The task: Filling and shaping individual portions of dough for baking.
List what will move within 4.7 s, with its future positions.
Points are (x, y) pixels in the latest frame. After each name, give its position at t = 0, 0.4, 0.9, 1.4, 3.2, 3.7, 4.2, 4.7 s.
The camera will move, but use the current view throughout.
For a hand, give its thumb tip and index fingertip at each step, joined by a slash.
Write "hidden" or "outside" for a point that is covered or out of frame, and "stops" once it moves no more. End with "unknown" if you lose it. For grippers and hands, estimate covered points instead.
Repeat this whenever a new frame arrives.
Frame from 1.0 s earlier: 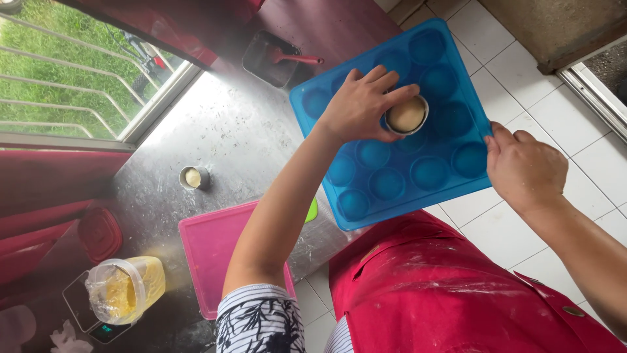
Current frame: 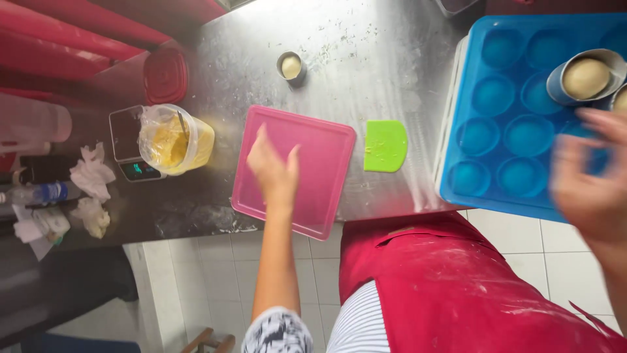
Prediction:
metal ring mold with dough ball: (291, 67) (291, 67) (311, 86) hidden hidden hidden hidden hidden
pink translucent lid: (298, 172) (298, 172) (268, 182) (538, 144) (481, 251) hidden hidden hidden
small rectangular metal tin: (457, 6) (457, 6) (457, 6) (457, 6) hidden (281, 125) (190, 165) (190, 165)
red spatula: hidden hidden hidden hidden hidden (266, 130) (167, 159) (167, 159)
clear tub of yellow filling: (176, 140) (176, 140) (176, 140) (176, 140) (176, 140) (180, 150) (235, 137) (205, 145)
metal spoon: (182, 127) (182, 127) (182, 127) (182, 127) (182, 127) (182, 127) (182, 127) (180, 153)
clear plastic wrap: (157, 135) (157, 135) (157, 135) (157, 135) (157, 135) (157, 135) (189, 132) (164, 135)
left hand: (298, 148)/(261, 125) (289, 229)/(283, 236) (274, 235)/(257, 223) (403, 194)/(401, 185) (389, 190)/(370, 165) (127, 179)/(95, 178) (161, 139)/(162, 136) (141, 139)/(130, 133)
right hand: (572, 149)/(584, 131) (300, 101)/(290, 61) (305, 98)/(289, 55) (525, 172)/(558, 139) unknown

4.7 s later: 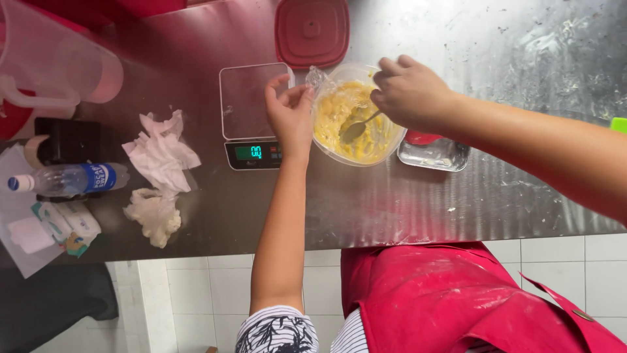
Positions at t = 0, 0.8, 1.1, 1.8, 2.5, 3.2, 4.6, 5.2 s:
clear tub of yellow filling: (359, 116) (362, 111) (368, 108) (325, 87) (325, 87) (325, 87) hidden hidden
metal spoon: (364, 123) (452, 155) (452, 155) (452, 155) (452, 155) (452, 155) (452, 155) hidden
red square lid: (312, 30) (312, 30) (312, 30) (373, 10) (368, 122) (363, 128) (362, 132) (354, 120)
clear plastic wrap: (323, 90) (363, 123) (380, 122) (361, 123) hidden hidden hidden hidden
left hand: (312, 90)/(291, 77) (404, 151)/(387, 106) (378, 150)/(364, 114) (336, 33)/outside (322, 116)/(297, 89) (315, 116)/(290, 97) (317, 118)/(293, 108) (305, 110)/(281, 102)
right hand: (393, 103)/(397, 99) (427, 62)/(427, 54) (357, 62)/(344, 50) (400, 23)/(404, 14) (375, 72)/(375, 62) (363, 71)/(377, 71) (353, 81)/(367, 84) (390, 87)/(402, 89)

